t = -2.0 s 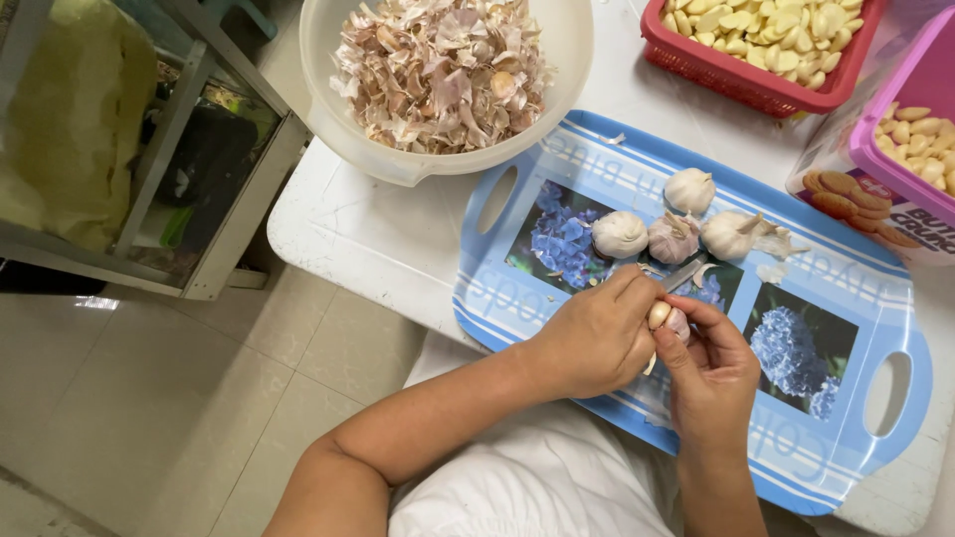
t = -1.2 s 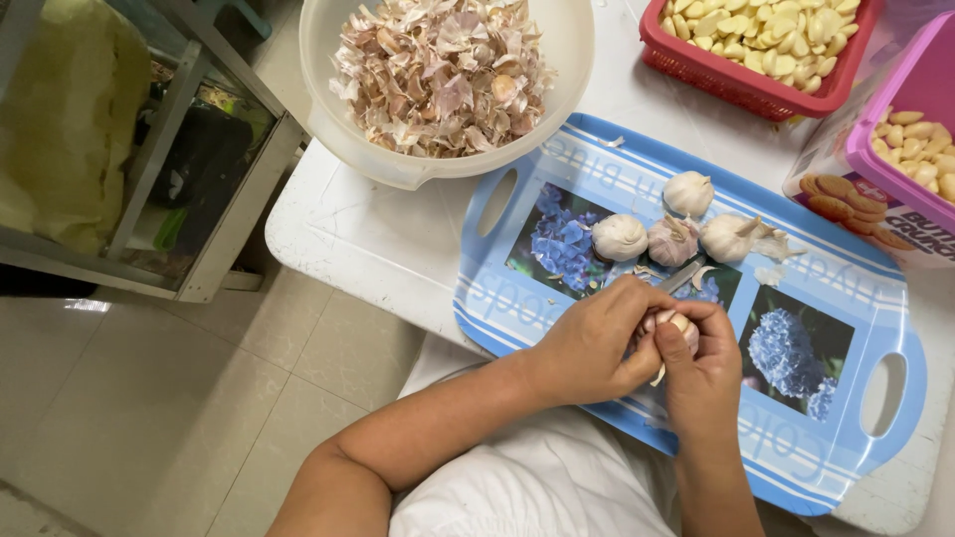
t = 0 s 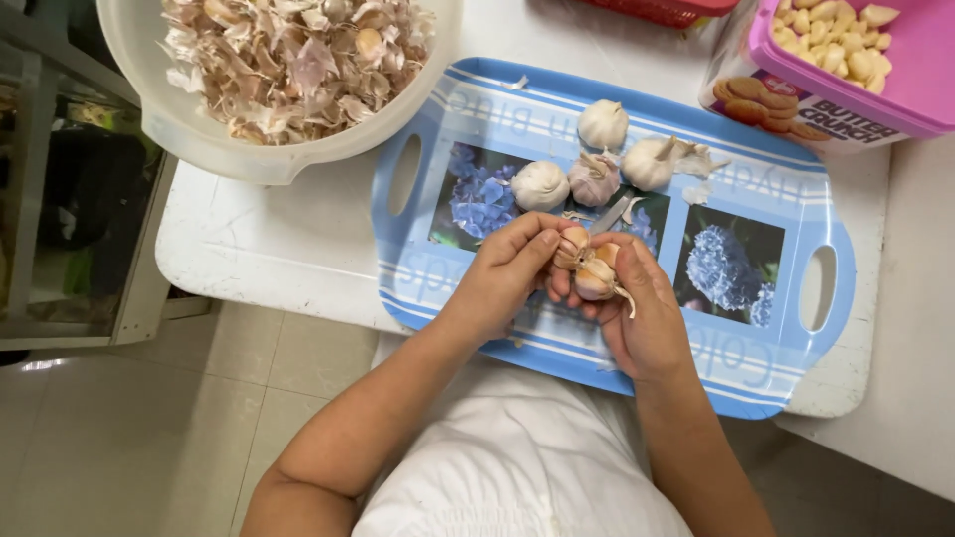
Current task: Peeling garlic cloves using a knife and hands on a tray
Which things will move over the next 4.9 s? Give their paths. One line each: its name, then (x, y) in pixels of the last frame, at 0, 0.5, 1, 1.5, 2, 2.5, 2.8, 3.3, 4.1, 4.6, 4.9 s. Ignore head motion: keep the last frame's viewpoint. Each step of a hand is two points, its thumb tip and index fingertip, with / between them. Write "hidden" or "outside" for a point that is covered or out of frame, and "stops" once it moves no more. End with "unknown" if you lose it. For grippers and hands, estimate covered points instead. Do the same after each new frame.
purplish garlic bulb with thin stem: (594, 274) (592, 272) (618, 244) (584, 254) (569, 256) (607, 240) (587, 245) (573, 256) (592, 240) (590, 251) (585, 257)
left hand: (552, 232)/(580, 225) (564, 230)/(577, 203) (562, 242)/(570, 214) (579, 261)/(587, 223) (543, 250)/(577, 227) (548, 225)/(571, 197) (579, 258)/(589, 220) (540, 247)/(583, 234) (585, 256)/(587, 214) (579, 261)/(592, 220) (559, 253)/(590, 224)
right hand: (626, 248)/(593, 241) (612, 252)/(590, 241) (652, 244)/(632, 210) (578, 271)/(594, 219) (569, 270)/(574, 227) (630, 247)/(628, 205) (589, 264)/(594, 224) (575, 268)/(579, 239) (604, 258)/(609, 218) (587, 264)/(600, 223) (589, 270)/(599, 236)

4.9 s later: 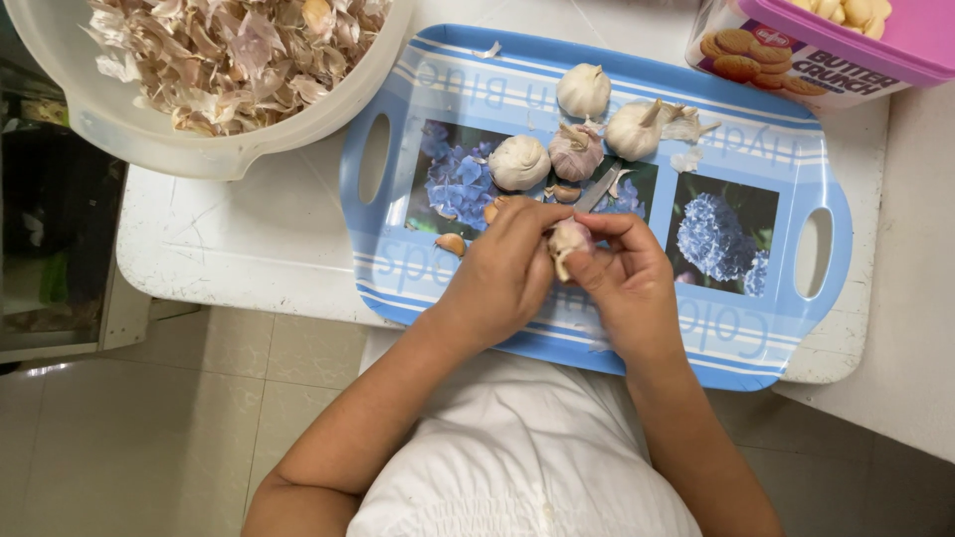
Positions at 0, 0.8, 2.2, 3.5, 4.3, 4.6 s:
left hand: (540, 238)/(571, 204) (553, 255)/(571, 210) (555, 257)/(568, 228) (548, 229)/(539, 226) (568, 241)/(578, 198) (566, 242)/(576, 192)
right hand: (574, 252)/(584, 214) (571, 249)/(584, 204) (564, 257)/(576, 222) (595, 248)/(596, 209) (583, 247)/(593, 196) (577, 251)/(583, 205)

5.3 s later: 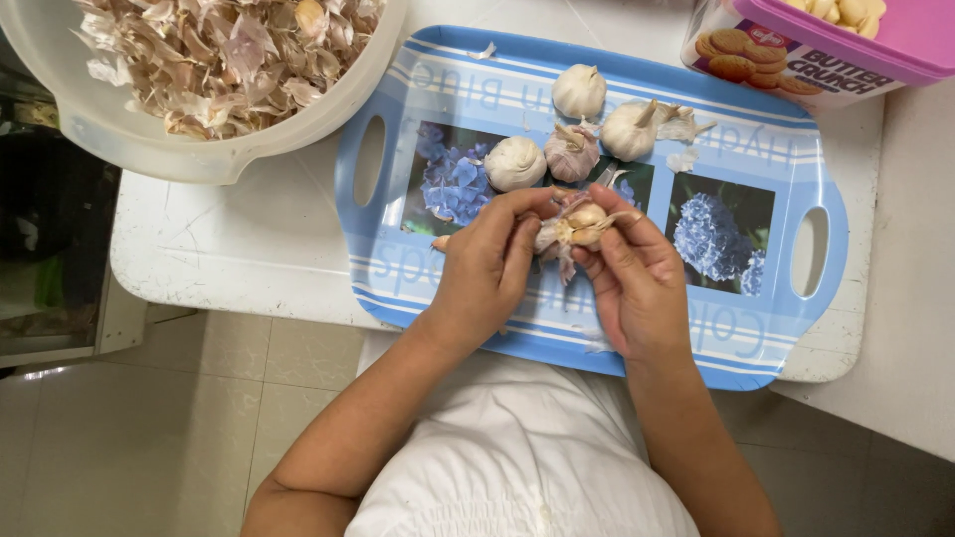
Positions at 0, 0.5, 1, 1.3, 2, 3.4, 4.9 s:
purplish garlic bulb with thin stem: (582, 225) (577, 227) (565, 234) (558, 239) (586, 220) (566, 233) (595, 221)
left hand: (530, 217)/(553, 191) (572, 243)/(571, 201) (555, 243)/(573, 210) (546, 241)/(568, 217) (521, 215)/(538, 207) (550, 243)/(579, 224) (586, 237)/(596, 217)
right hand: (607, 233)/(598, 191) (593, 234)/(586, 201) (563, 250)/(555, 233) (559, 253)/(551, 238) (618, 225)/(606, 191) (559, 258)/(562, 240) (603, 234)/(606, 214)

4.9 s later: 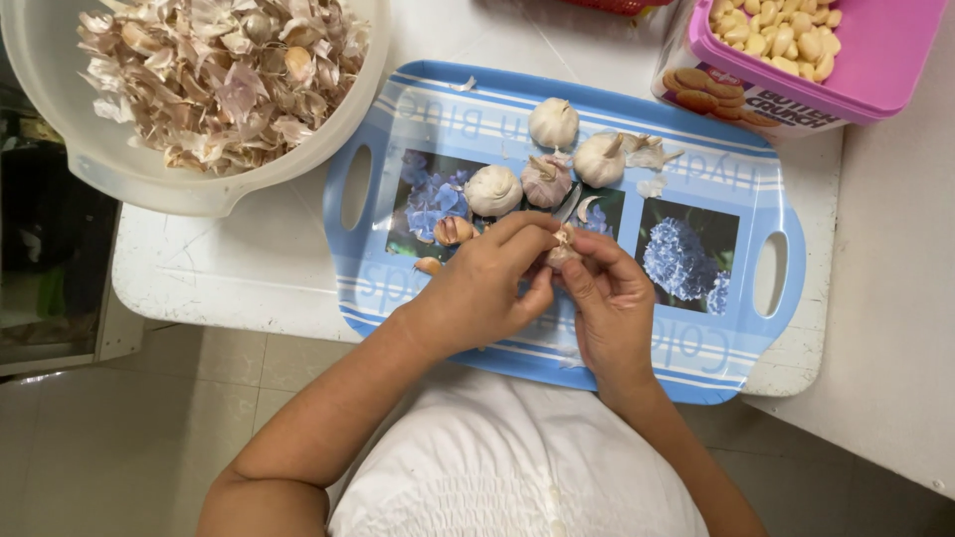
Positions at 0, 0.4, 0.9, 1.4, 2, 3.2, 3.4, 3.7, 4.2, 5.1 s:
purplish garlic bulb with thin stem: (561, 249) (563, 249) (582, 241) (567, 257) (533, 255) (527, 261) (519, 265) (525, 269) (526, 264) (536, 254)
left hand: (550, 266)/(558, 248) (547, 259)/(563, 252) (572, 253)/(577, 247) (562, 291)/(562, 295) (514, 263)/(514, 241) (500, 247)/(516, 234) (494, 247)/(509, 242) (482, 230)/(498, 217) (515, 277)/(522, 229) (509, 254)/(533, 209)
right hand: (571, 260)/(574, 241) (571, 260)/(574, 248) (595, 261)/(599, 237) (584, 261)/(581, 263) (539, 267)/(547, 233) (548, 263)/(543, 231) (541, 264)/(532, 233) (546, 270)/(536, 235) (542, 268)/(546, 248) (548, 261)/(552, 237)

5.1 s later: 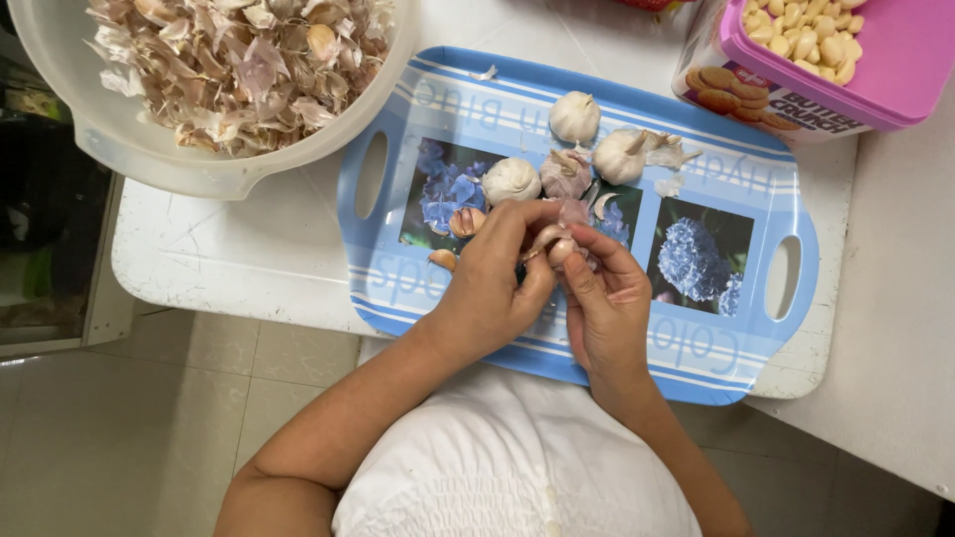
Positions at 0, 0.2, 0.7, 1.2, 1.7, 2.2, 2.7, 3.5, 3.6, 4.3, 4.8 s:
purplish garlic bulb with thin stem: (560, 248) (561, 251) (596, 228) (574, 244) (580, 251) (582, 247) (576, 248) (573, 255) (574, 258) (563, 266) (584, 231)
left hand: (535, 247)/(564, 201) (533, 242)/(564, 214) (515, 227)/(532, 207) (564, 260)/(580, 219) (545, 273)/(560, 245) (556, 259)/(566, 230) (536, 226)/(577, 223) (558, 233)/(572, 217) (563, 239)/(569, 221) (549, 261)/(546, 222) (539, 234)/(545, 208)
right hand: (570, 255)/(573, 231) (575, 258)/(575, 234) (617, 237)/(605, 215) (576, 253)/(584, 227) (557, 263)/(573, 255) (559, 256)/(576, 244) (589, 246)/(588, 233) (547, 266)/(565, 234) (549, 263)/(563, 239) (557, 263)/(554, 255) (613, 229)/(613, 214)

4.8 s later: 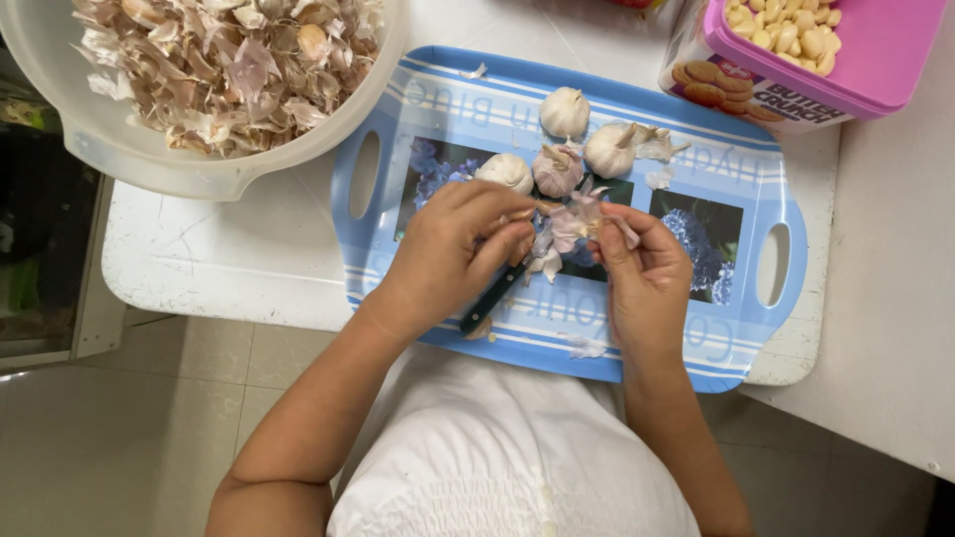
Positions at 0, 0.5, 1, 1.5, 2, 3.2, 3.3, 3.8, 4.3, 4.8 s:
dark-handled knife: (518, 265) (518, 265) (518, 265) (518, 265) (518, 265) (525, 263) (526, 263) (537, 252) (567, 211) (603, 252)
striped chunk of garlic cloves: (462, 215) (462, 215) (448, 224) (497, 223) (533, 230) hidden hidden hidden hidden hidden
tan garlic clove: hidden hidden hidden hidden hidden (541, 205) (554, 207) (621, 214) (586, 243) (578, 235)
left hand: (536, 227)/(540, 202) (237, 53)/(230, 39) (431, 241)/(439, 222) (505, 230)/(495, 209) (535, 231)/(526, 219) (517, 287)/(517, 276) (516, 300)/(512, 287) (477, 284)/(512, 252) (526, 271)/(542, 235) (556, 277)/(569, 237)
right hand: (608, 222)/(607, 207) (550, 223)/(543, 187) (456, 224)/(454, 214) (504, 245)/(514, 205) (543, 242)/(543, 212) (567, 212)/(547, 204) (552, 214)/(535, 203) (636, 222)/(630, 194) (593, 254)/(590, 229) (583, 251)/(580, 214)

